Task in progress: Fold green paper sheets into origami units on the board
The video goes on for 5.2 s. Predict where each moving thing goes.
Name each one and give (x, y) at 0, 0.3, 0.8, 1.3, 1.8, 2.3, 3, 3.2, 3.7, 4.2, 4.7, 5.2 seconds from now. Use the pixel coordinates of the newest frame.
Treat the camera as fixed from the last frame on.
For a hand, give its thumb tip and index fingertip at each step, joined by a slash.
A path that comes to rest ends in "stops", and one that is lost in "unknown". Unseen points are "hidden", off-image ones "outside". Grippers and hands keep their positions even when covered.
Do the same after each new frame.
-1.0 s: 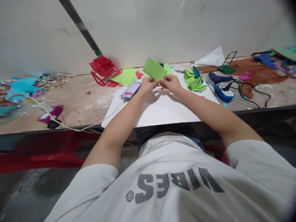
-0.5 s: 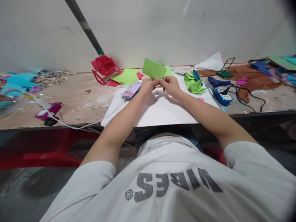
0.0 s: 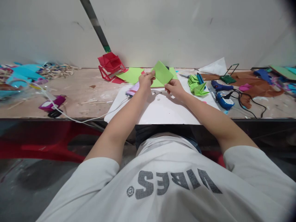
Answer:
green paper sheet: (162, 73) (163, 73) (158, 82) (160, 81) (162, 83) (163, 83) (163, 83) (165, 76) (165, 105) stops
right hand: (161, 83)/(166, 88) (163, 77)/(169, 84) (160, 84)/(163, 85) (164, 83)/(167, 80) (163, 81)/(170, 80) (166, 78)/(171, 78) (165, 84)/(170, 85) (168, 76)/(172, 79) (171, 105)/(175, 108) (174, 109)/(177, 109) (177, 113)/(182, 116) (176, 117)/(180, 117)

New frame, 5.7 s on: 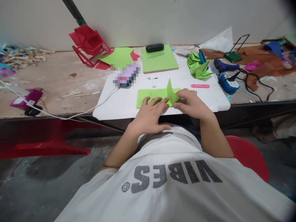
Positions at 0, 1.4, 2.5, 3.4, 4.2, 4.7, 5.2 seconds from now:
left hand: (172, 129)/(169, 108) (172, 129)/(169, 107) (168, 109)/(162, 103) (171, 118)/(166, 100) (170, 119)/(167, 100) (166, 117)/(170, 100) (168, 121)/(171, 106)
right hand: (174, 105)/(175, 102) (171, 101)/(168, 95) (168, 100)/(166, 95) (169, 103)/(166, 95) (173, 103)/(170, 94) (178, 97)/(172, 94) (179, 97)/(172, 93)

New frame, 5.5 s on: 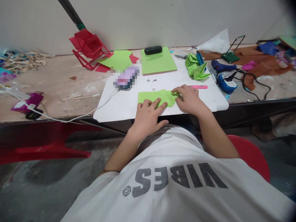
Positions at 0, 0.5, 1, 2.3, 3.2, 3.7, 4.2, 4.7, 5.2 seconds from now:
green paper sheet: (157, 97) (157, 97) (156, 97) (161, 95) (166, 83) (167, 99) (165, 96) stops
left hand: (166, 120)/(166, 104) (167, 120)/(166, 103) (167, 119)/(166, 104) (172, 106)/(164, 103) (175, 108)/(174, 102) (156, 106)/(162, 105) (168, 104)/(166, 110) (166, 107)/(164, 110) (166, 108)/(168, 107)
right hand: (177, 97)/(171, 93) (169, 106)/(166, 103) (169, 95)/(167, 93) (179, 106)/(179, 98) (176, 95)/(171, 99) (180, 103)/(170, 100) (181, 104)/(174, 101) (179, 102)/(172, 100) (180, 100)/(174, 99)

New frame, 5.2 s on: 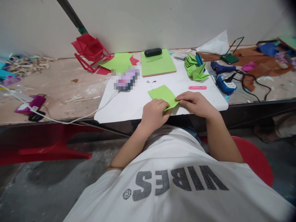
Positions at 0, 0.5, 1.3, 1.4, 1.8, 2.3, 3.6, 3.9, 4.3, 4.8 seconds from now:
folded green origami unit: hidden hidden hidden hidden (198, 51) (198, 51) hidden (212, 45) (204, 48) (192, 51)

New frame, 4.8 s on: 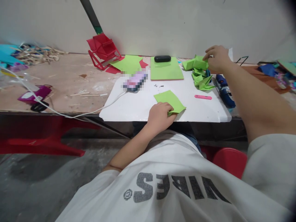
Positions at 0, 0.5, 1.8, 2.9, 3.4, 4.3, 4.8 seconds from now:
green paper sheet: (171, 101) (168, 101) (168, 106) (167, 108) (166, 108) (165, 105) (163, 105)
left hand: (172, 113)/(173, 115) (170, 109)/(169, 116) (168, 121)/(176, 116) (171, 119)/(172, 124) (170, 120)/(170, 125) (169, 114)/(169, 112) (167, 116)/(166, 117)
right hand: (208, 58)/(202, 59) (181, 108)/(178, 108) (187, 119)/(184, 120) (183, 113)/(178, 114) (183, 113)/(179, 114) (181, 113)/(179, 116) (181, 113)/(174, 113)

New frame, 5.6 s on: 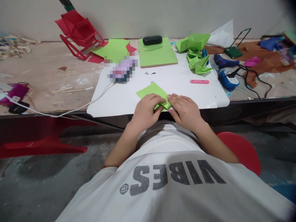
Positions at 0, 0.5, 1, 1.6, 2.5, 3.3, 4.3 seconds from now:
left hand: (160, 106)/(165, 103) (160, 103)/(167, 102) (161, 107)/(166, 102) (164, 110)/(167, 105) (161, 109)/(162, 111) (156, 111)/(163, 109) (155, 111)/(159, 112)
right hand: (169, 109)/(164, 98) (169, 108)/(165, 97) (169, 108)/(165, 98) (169, 108)/(165, 99) (168, 108)/(165, 99) (168, 108)/(164, 98) (163, 109)/(158, 101)

